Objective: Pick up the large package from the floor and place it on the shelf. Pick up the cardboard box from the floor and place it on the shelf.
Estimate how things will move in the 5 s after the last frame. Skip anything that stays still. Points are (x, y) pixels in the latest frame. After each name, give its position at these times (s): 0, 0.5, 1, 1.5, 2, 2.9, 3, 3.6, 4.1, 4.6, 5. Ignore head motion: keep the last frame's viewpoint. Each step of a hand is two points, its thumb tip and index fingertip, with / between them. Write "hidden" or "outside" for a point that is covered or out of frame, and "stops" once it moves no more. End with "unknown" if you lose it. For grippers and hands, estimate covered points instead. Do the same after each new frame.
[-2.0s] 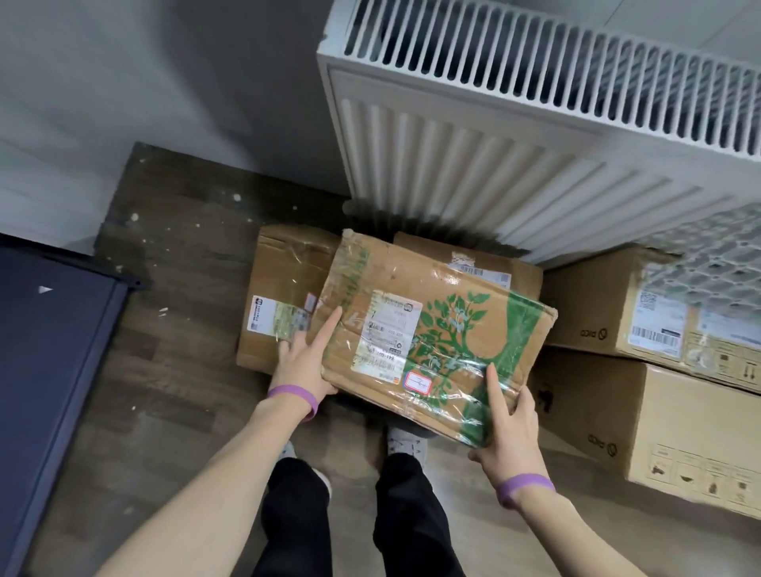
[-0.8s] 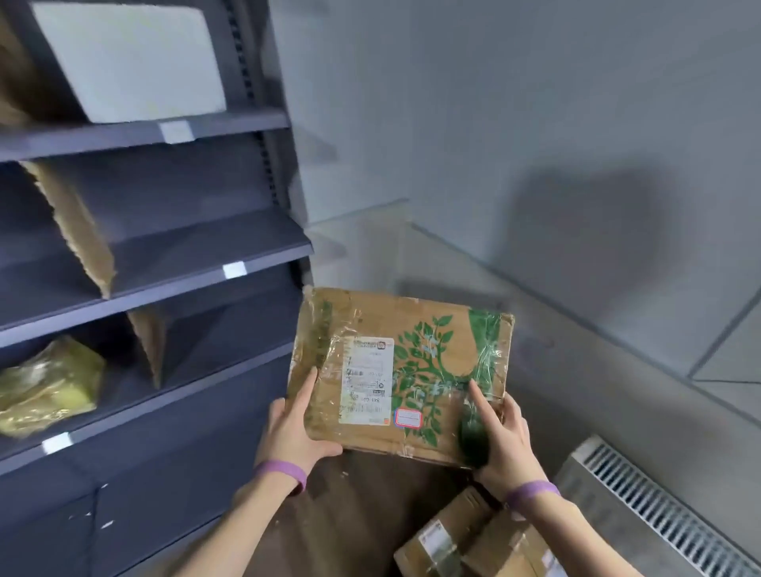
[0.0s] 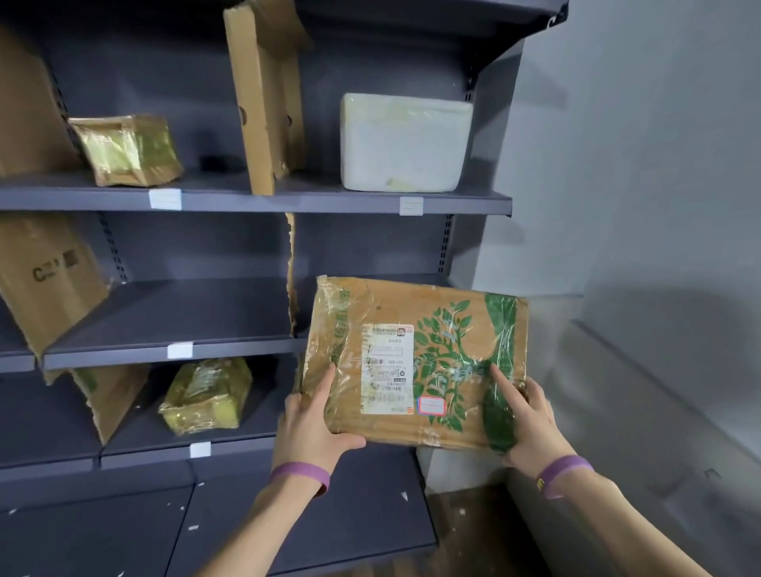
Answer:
cardboard box with green tree print: (416, 363) (436, 322) (420, 310) (404, 288) stops
left hand: (363, 437)/(328, 361) (399, 389)/(361, 327) (392, 361)/(353, 312) (377, 315)/(344, 285) (368, 300)/(338, 287) (371, 347)/(372, 309) (371, 346)/(372, 309) (429, 396)/(436, 363) (589, 557)/(607, 516) outside outside
right hand: (512, 447)/(493, 364) (523, 394)/(509, 315) (500, 372)/(485, 304) (479, 326)/(464, 284) (470, 306)/(449, 285) (451, 346)/(431, 315) (449, 341)/(428, 310) (498, 406)/(494, 369) outside outside outside

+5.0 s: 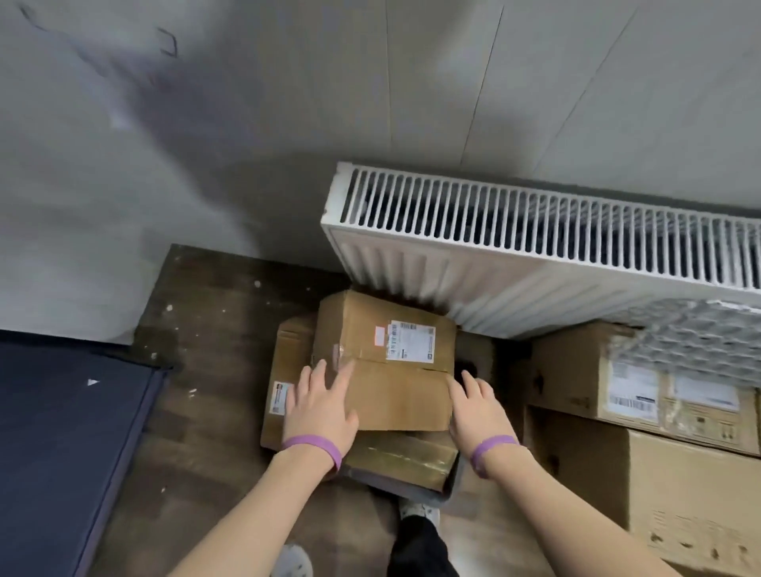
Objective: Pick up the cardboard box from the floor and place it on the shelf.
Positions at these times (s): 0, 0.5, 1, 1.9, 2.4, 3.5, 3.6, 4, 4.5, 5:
left hand: (351, 402)/(348, 351) (324, 426)/(347, 369) (287, 463)/(300, 380) unknown
right hand: (455, 411)/(448, 369) (442, 427)/(439, 376) (429, 459)/(434, 379) unknown

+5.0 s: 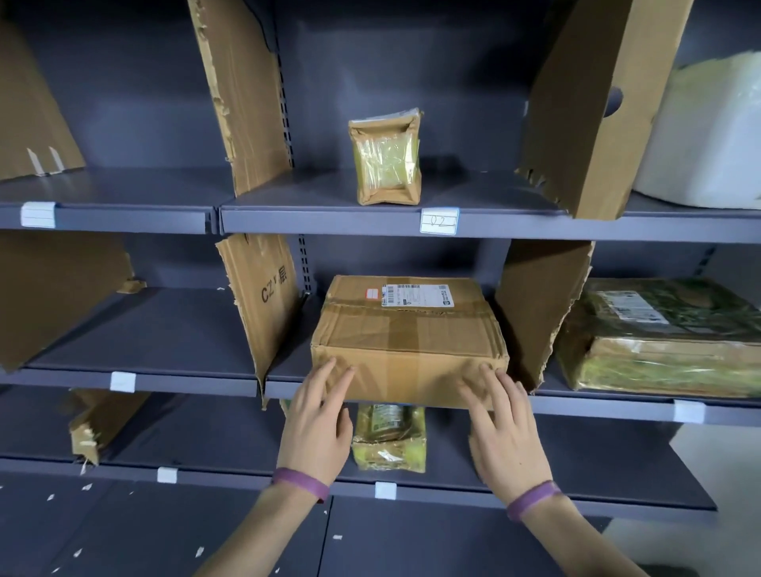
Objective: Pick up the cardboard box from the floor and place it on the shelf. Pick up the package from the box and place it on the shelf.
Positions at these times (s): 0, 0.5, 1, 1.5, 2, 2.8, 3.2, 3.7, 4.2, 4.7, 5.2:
left hand: (340, 413)/(350, 369) (353, 408)/(362, 361) (369, 416)/(380, 370) (527, 552)/(550, 496) outside outside outside outside outside outside outside
right hand: (498, 427)/(468, 379) (481, 433)/(452, 381) (471, 425)/(452, 375) outside/(657, 552) unknown

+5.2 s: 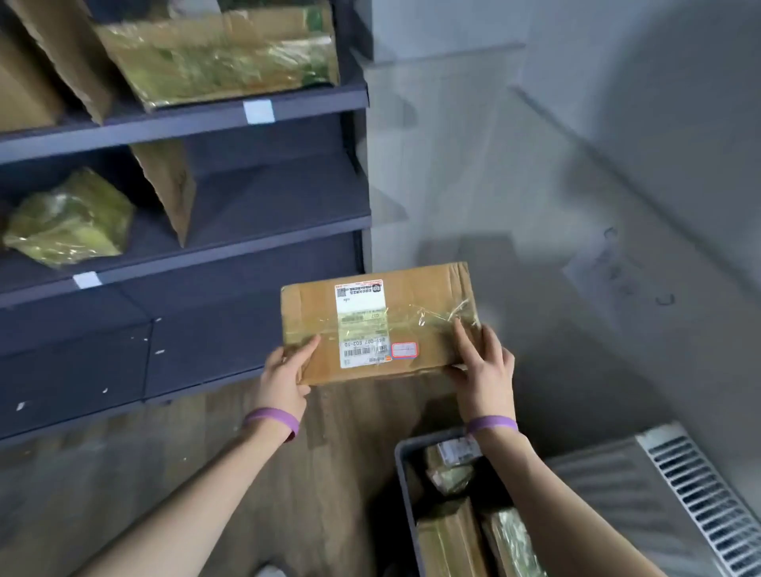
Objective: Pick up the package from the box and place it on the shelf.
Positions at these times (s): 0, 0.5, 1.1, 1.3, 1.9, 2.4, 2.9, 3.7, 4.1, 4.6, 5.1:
oblong cardboard box with yellow tape and pink sticker: (379, 322) outside outside outside hidden hidden hidden hidden hidden hidden hidden
left hand: (294, 387)/(315, 333) outside outside outside unknown
right hand: (455, 370)/(456, 320) (256, 167)/(231, 73) outside outside outside unknown

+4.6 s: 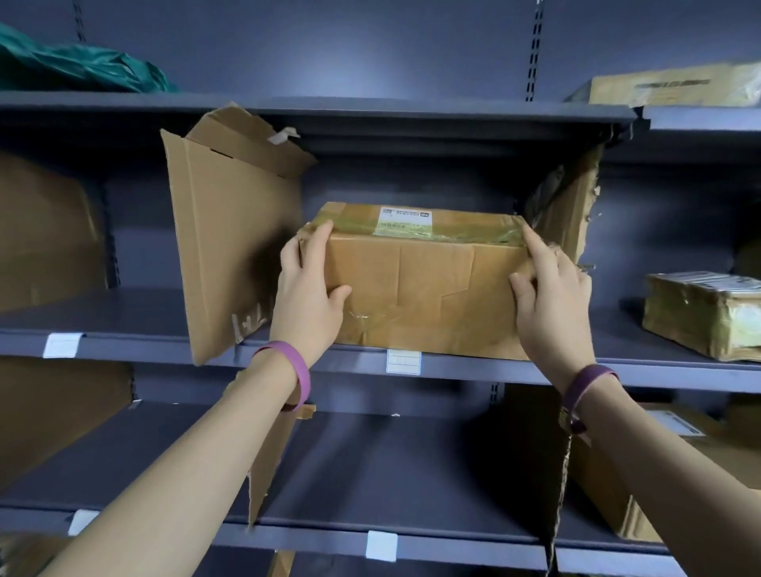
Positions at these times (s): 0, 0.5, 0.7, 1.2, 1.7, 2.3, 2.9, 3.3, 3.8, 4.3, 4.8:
left hand: (346, 284)/(332, 222) (350, 349)/(348, 300) (363, 380)/(355, 334) (365, 383)/(354, 336) (446, 436)/(436, 381) outside unknown
right hand: (521, 272)/(529, 225) (504, 338)/(506, 294) (486, 375)/(488, 333) (458, 398)/(468, 345) (505, 468)/(514, 405) unknown

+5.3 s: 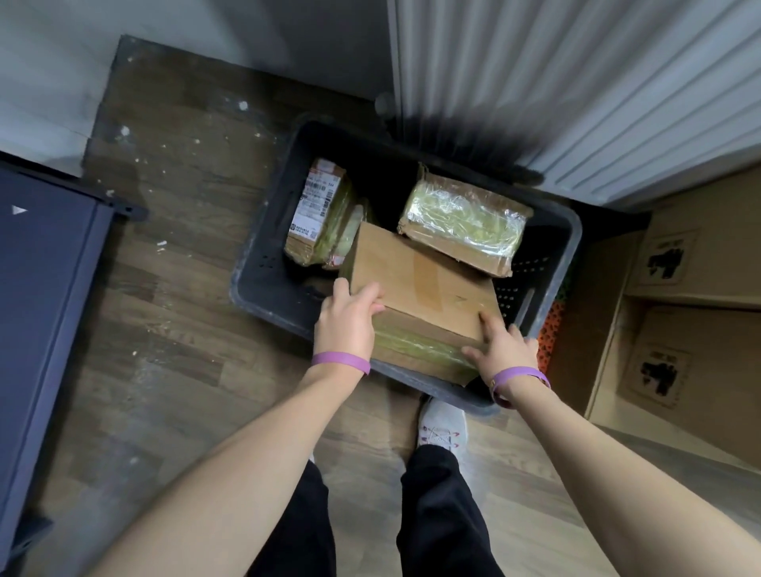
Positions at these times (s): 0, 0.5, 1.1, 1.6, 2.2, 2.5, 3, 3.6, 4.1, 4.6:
taped cardboard box with blue-edged sticker: (422, 303) (378, 306) hidden hidden hidden hidden hidden hidden hidden hidden
left hand: (367, 299)/(377, 296) (278, 308)/(270, 244) unknown
right hand: (464, 343)/(483, 311) (442, 314)/(472, 272) unknown

